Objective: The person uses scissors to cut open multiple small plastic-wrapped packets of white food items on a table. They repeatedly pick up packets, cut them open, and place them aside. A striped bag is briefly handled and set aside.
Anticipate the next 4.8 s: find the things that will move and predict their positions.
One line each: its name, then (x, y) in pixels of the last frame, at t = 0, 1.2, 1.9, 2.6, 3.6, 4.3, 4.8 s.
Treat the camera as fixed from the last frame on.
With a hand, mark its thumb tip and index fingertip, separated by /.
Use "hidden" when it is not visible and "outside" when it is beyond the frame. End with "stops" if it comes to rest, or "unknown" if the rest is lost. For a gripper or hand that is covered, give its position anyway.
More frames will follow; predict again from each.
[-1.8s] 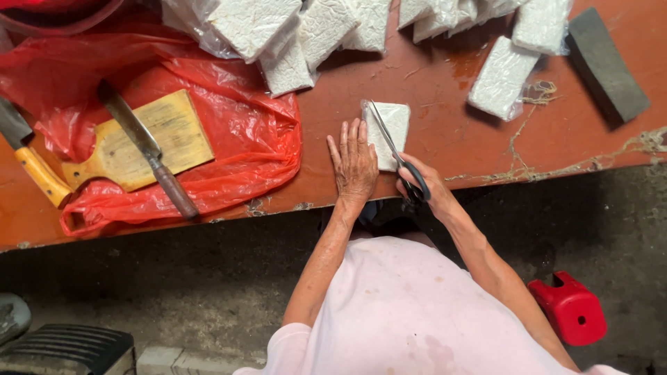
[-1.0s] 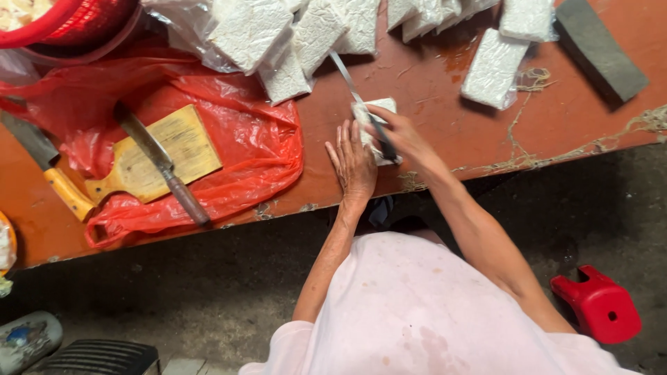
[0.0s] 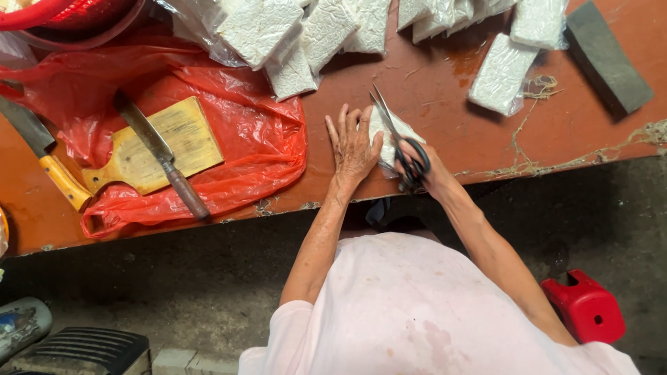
black-handled scissors: (399, 146) (441, 95) (430, 117) (438, 172) (430, 194) (385, 108) (411, 156)
white plastic-wrapped packet: (394, 138) outside outside stops
left hand: (381, 134)/(369, 108) outside outside (373, 102)/(378, 85) (364, 136)/(356, 114) (364, 135)/(355, 112) (374, 147)/(354, 120)
right hand: (405, 144)/(400, 154) (464, 101)/(433, 89) (441, 119)/(420, 110) (446, 181)/(434, 165) (437, 203)/(427, 186) (384, 118)/(379, 102) (419, 164)/(407, 151)

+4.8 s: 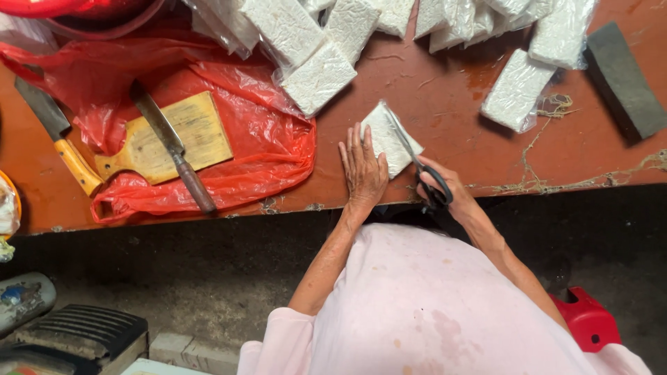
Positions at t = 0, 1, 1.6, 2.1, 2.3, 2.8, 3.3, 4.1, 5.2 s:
black-handled scissors: (419, 167) (432, 152) (468, 157) (519, 168) (494, 188) (447, 191) (441, 211) (426, 173) (426, 164)
white plastic-wrapped packet: (391, 140) (410, 171) (243, 85) stops
white plastic-wrapped packet: (518, 91) (518, 91) (518, 91) (518, 92) (474, 113) (411, 105) (402, 135) (407, 132) (410, 125)
left hand: (383, 154)/(365, 126) (398, 140)/(404, 133) outside (500, 96)/(506, 66) (460, 126)/(462, 99) (402, 133)/(403, 108) (388, 148)/(380, 122) (389, 140)/(384, 114) (396, 122)/(383, 94)
right hand: (426, 176)/(416, 161) (449, 149)/(438, 158) (481, 164)/(468, 146) (519, 173)/(516, 158) (494, 195)/(493, 174) (445, 200)/(443, 179) (441, 224)/(438, 201) (425, 181)/(422, 159) (428, 167)/(419, 154)

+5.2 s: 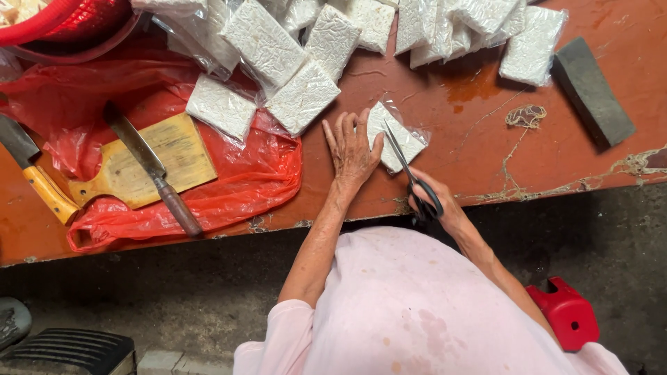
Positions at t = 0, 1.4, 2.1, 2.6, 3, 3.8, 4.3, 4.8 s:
black-handled scissors: (412, 179) (437, 140) (396, 138) (397, 140) (404, 142) (452, 177) (421, 227) (418, 224)
white plastic-wrapped packet: (221, 106) (221, 106) (233, 107) outside outside stops
white plastic-wrapped packet: (394, 138) outside outside outside outside outside hidden hidden
white plastic-wrapped packet: (412, 25) (412, 25) (412, 25) (412, 25) (412, 25) (392, 75) (362, 162) (375, 154)
left hand: (381, 137)/(366, 111) (166, 14)/outside (223, 99)/(190, 77) outside outside (372, 88)/(380, 61) (336, 160)/(331, 138) (357, 160)/(347, 139)
right hand: (414, 183)/(405, 168) (452, 146)/(427, 138) (402, 140)/(389, 129) (401, 143)/(392, 131) (407, 146)/(401, 132) (457, 187)/(448, 164) (423, 239)/(414, 214) (418, 234)/(412, 211)

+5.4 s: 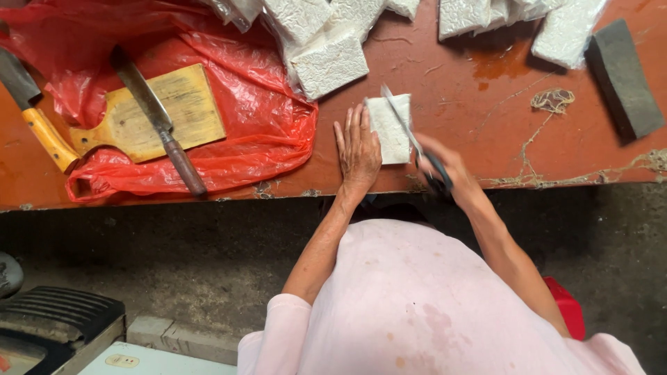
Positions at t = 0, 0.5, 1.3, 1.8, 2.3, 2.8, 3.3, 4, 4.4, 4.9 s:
black-handled scissors: (420, 151) (415, 163) (444, 132) (481, 149) (494, 166) (490, 159) (447, 212) (421, 134) (439, 200) (435, 175)
white plastic-wrapped packet: (389, 129) (395, 131) (393, 139) outside outside stops
small white plastic-wrapped packet: outside outside outside outside outside (428, 92) (415, 128) (414, 123) (414, 129) (423, 141)
left hand: (375, 135)/(365, 109) (379, 133)/(369, 100) (380, 100)/(380, 93) outside outside (409, 109)/(429, 94) (397, 145)/(397, 116) (397, 144)/(397, 115) (401, 151)/(397, 122) (414, 137)/(408, 101)
right hand: (419, 161)/(412, 138) (421, 170)/(411, 154) (457, 136)/(437, 122) (491, 157)/(476, 135) (502, 172)/(493, 152) (492, 170)/(483, 147) (448, 221)/(442, 199) (419, 144)/(419, 126) (444, 207)/(434, 187) (439, 183)/(433, 164)

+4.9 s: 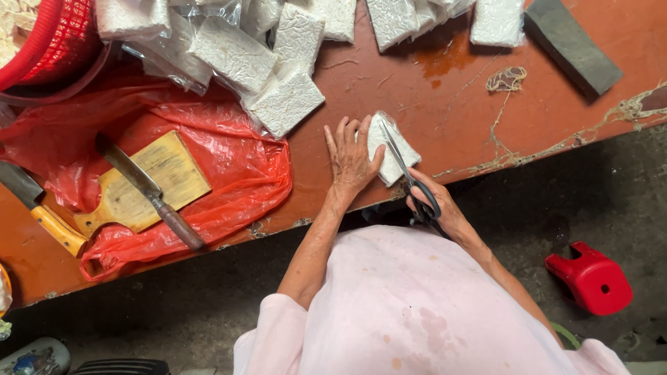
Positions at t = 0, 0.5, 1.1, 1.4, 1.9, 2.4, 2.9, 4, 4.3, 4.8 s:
black-handled scissors: (410, 179) (394, 153) (439, 97) (426, 119) (446, 116) (435, 116) (423, 123) (457, 145) (461, 151) (451, 160)
small white plastic-wrapped packet: (392, 149) (391, 142) (360, 96) outside outside stops
white plastic-wrapped packet: outside outside outside outside outside outside outside outside outside (376, 116)
white plastic-wrapped packet: outside outside outside outside outside outside (346, 21) outside stops
white plastic-wrapped packet: (336, 19) (336, 19) (336, 19) (336, 19) (336, 15) outside hidden hidden hidden hidden
left hand: (382, 148)/(366, 117) (377, 138)/(367, 116) (330, 77)/(327, 68) outside (337, 49)/outside outside (327, 14)/outside outside outside (390, 134)/(383, 99)
right hand: (413, 187)/(406, 169) (404, 148)/(394, 160) (457, 105)/(435, 112) (442, 123)/(425, 134) (454, 120)/(442, 104) (444, 122)/(431, 107) (434, 130)/(419, 112) (466, 153)/(455, 131) (467, 157)/(459, 137) (456, 169)/(446, 148)

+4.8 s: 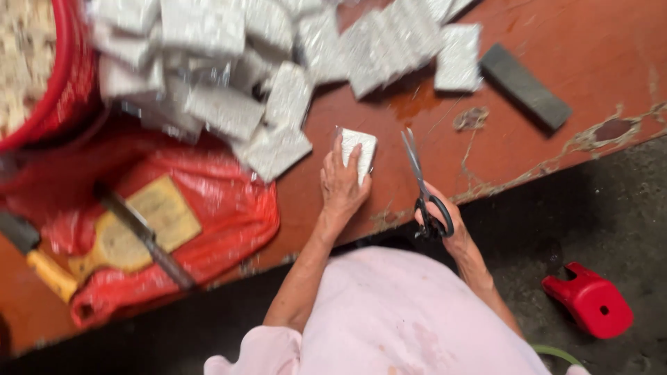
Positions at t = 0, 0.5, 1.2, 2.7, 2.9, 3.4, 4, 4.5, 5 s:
black-handled scissors: (424, 194) (410, 247) (359, 173) (381, 171) (411, 183) (423, 185) (437, 193) (408, 202) (399, 242)
white plastic-wrapped packet: (356, 154) (360, 181) (359, 177) (358, 188) (348, 165) hidden hidden hidden hidden
white plastic-wrapped packet: (321, 47) (321, 47) (321, 47) (321, 47) (321, 47) (330, 54) (342, 62) (346, 184) (340, 185)
left hand: (367, 172)/(358, 142) (347, 189)/(338, 167) (348, 186)/(338, 167) (340, 166)/(337, 159) (324, 134)/(325, 131) (342, 29)/outside (334, 71)/(315, 31) (329, 185)/(344, 178) (326, 195)/(311, 179)
right hand: (429, 203)/(420, 183) (415, 256)/(406, 236) (358, 186)/(358, 166) (390, 169)/(381, 178) (424, 187)/(407, 184) (434, 193)/(418, 174) (448, 202)/(431, 181) (415, 214)/(404, 192) (398, 252)/(391, 229)

